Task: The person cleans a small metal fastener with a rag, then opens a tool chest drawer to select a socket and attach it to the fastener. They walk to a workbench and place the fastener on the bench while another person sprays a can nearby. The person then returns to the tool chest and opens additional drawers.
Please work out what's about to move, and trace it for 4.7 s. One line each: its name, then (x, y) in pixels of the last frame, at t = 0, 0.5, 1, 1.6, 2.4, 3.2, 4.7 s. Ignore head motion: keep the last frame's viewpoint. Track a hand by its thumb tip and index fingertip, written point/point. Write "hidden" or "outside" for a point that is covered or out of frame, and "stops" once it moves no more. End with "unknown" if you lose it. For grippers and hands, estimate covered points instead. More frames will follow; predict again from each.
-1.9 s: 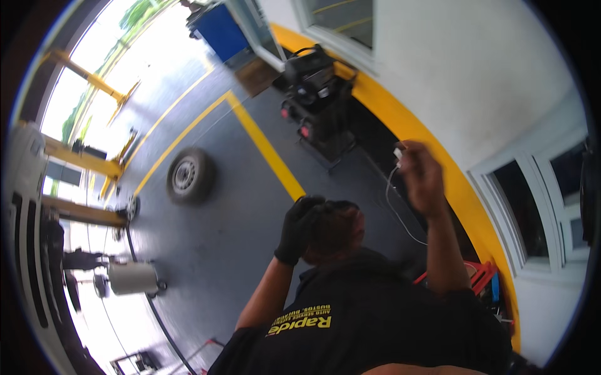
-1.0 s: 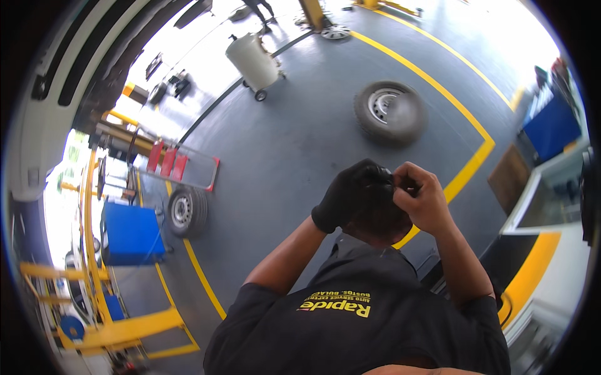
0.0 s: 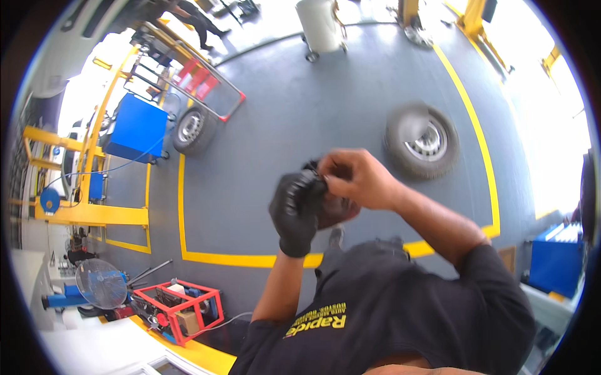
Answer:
small metal bolt: (317, 174) (338, 159) (518, 187) (549, 118) (557, 82) hidden hidden
dirty pink and black rag: (333, 206) (354, 138) (517, 203) (553, 137) (561, 92) hidden hidden
left hand: (319, 185)/(310, 178) (339, 168)/(332, 158) (511, 194)/(516, 185) (545, 121)/(546, 113) (555, 83)/(555, 80) unknown
right hand: (329, 180)/(326, 178) (345, 174)/(345, 166) (524, 202)/(518, 199) (555, 126)/(553, 126) (561, 85)/(559, 87) unknown

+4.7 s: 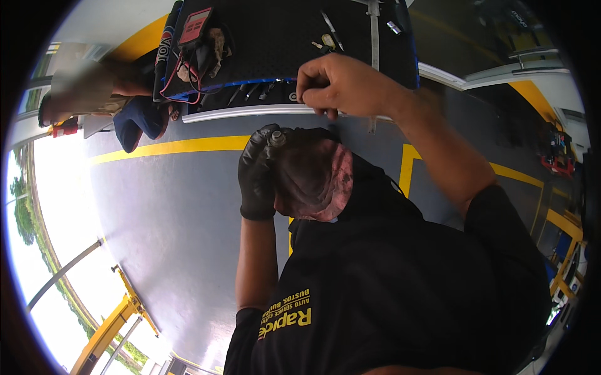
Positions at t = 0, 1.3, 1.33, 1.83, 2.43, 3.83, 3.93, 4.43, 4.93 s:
dirty pink and black rag: (313, 174) (442, 193) (445, 202) (460, 323) (423, 354) (457, 355) (457, 355) hidden hidden
left hand: (269, 147)/(275, 129) (358, 93)/(377, 87) (372, 102)/(390, 98) (483, 245)/(484, 248) (468, 313)/(467, 313) (443, 361)/(443, 360) (446, 360)/(446, 359) (446, 364)/(447, 364) (439, 365)/(442, 364)
right hand: (305, 99)/(306, 101) (458, 190)/(463, 178) (460, 201)/(466, 190) (462, 332)/(468, 322) (419, 358)/(421, 355) (450, 359)/(450, 359) (446, 359)/(447, 358) stops

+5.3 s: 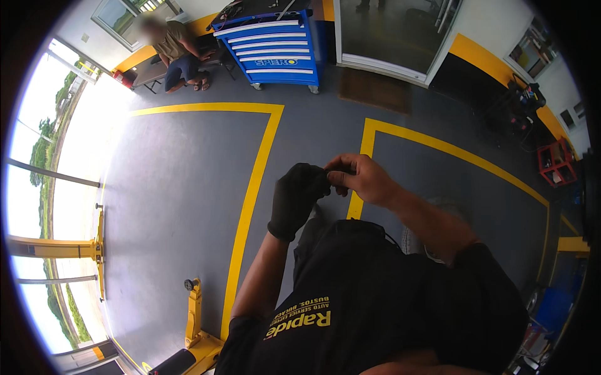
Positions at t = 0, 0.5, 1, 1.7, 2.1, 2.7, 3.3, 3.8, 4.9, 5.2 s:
small metal bolt: (326, 174) (310, 64) (302, 19) (283, 12) (291, 5) outside hidden hidden hidden (468, 363)
tan and black rag: hidden (236, 10) (236, 10) (237, 9) outside outside (381, 90) (430, 171) (435, 368) outside
left hand: (326, 182)/(325, 176) (291, 63)/(292, 58) (246, 23)/(247, 24) (235, 2)/(239, 2) outside (310, 4)/(322, 4) (394, 82)/(399, 98) (445, 176)/(436, 183) (464, 344)/(459, 350) (471, 361)/(469, 365)
right hand: (328, 177)/(324, 175) (298, 57)/(295, 64) (305, 17)/(299, 20) (283, 11)/(282, 13) (291, 3)/(292, 6) (305, 3)/outside (412, 100)/(421, 111) (447, 178)/(439, 190) outside/(441, 372) outside

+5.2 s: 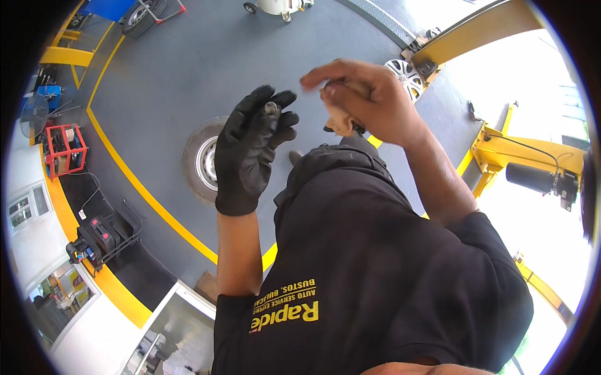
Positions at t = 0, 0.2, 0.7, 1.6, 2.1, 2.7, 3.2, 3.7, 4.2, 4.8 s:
small metal bolt: (271, 110) (279, 94) (302, 53) (263, 280) (264, 259) (288, 240) (300, 261) (322, 314) (313, 372) outside
tan and black rag: (342, 114) (323, 96) (331, 43) (271, 265) (276, 245) (301, 230) (309, 238) (324, 305) (307, 370) outside
left hand: (268, 119)/(269, 90) (282, 104)/(269, 85) (300, 67)/(288, 49) (266, 283)/(254, 271) (277, 258)/(264, 251) (297, 242)/(285, 229) (300, 270)/(291, 248) (329, 318)/(313, 313) (316, 373)/(310, 371) outside
right hand: (331, 89)/(310, 80) (311, 88)/(284, 81) (320, 53)/(305, 35) (269, 274)/(256, 273) (272, 249)/(259, 250) (297, 234)/(288, 230) (304, 247)/(302, 245) (328, 308)/(321, 309) (311, 370)/(309, 373) outside

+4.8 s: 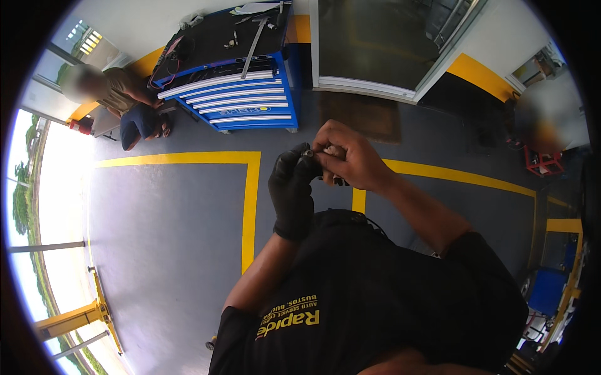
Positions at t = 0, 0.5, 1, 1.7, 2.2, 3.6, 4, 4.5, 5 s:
small metal bolt: (308, 153) (231, 56) (222, 48) (223, 48) (225, 43) (224, 43) (224, 45) (225, 43) (226, 40)
tan and black rag: (332, 159) (245, 58) (232, 48) (234, 39) (234, 35) (235, 37) (233, 40) (234, 37) (238, 36)
left hand: (305, 158)/(309, 149) (229, 56)/(235, 56) (220, 51)/(225, 49) (229, 49)/(231, 47) (222, 50)/(225, 46) (222, 47)/(225, 42) (220, 49)/(224, 46) (220, 49)/(224, 45) (223, 45)/(227, 42)
right hand: (319, 159)/(321, 156) (235, 59)/(237, 56) (226, 49)/(226, 46) (226, 41)/(227, 38) (228, 37)/(228, 34) (228, 40)/(230, 40) (227, 42)/(228, 42) (228, 39)/(229, 39) (231, 36)/(233, 36)

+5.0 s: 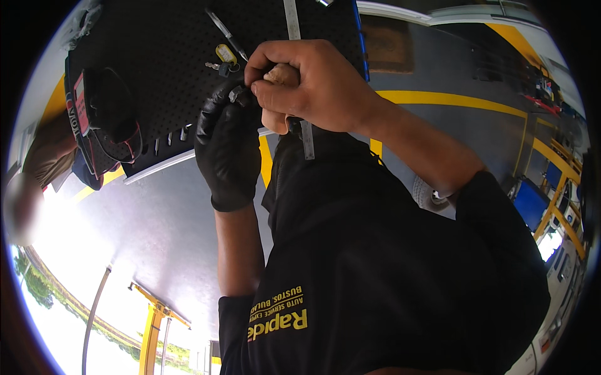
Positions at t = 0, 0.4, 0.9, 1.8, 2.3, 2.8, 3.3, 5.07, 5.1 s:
small metal bolt: (239, 95) hidden hidden hidden hidden (246, 88) hidden (226, 90) (224, 91)
tan and black rag: (279, 86) (277, 106) (280, 96) (286, 84) (280, 75) (283, 78) (286, 82) (269, 64) (269, 64)
left hand: (236, 112)/(234, 88) (232, 112)/(238, 95) (233, 106)/(241, 90) (246, 98)/(247, 83) (244, 92)/(249, 78) (231, 96)/(240, 79) (237, 93)/(245, 78) (226, 96)/(226, 76) (222, 97)/(224, 76)
right hand: (256, 91)/(258, 85) (265, 110)/(265, 94) (263, 95)/(268, 88) (266, 94)/(273, 84) (265, 85)/(271, 82) (260, 84)/(263, 81) (266, 82)/(268, 71) (251, 63)/(255, 58) (251, 64)/(253, 60)

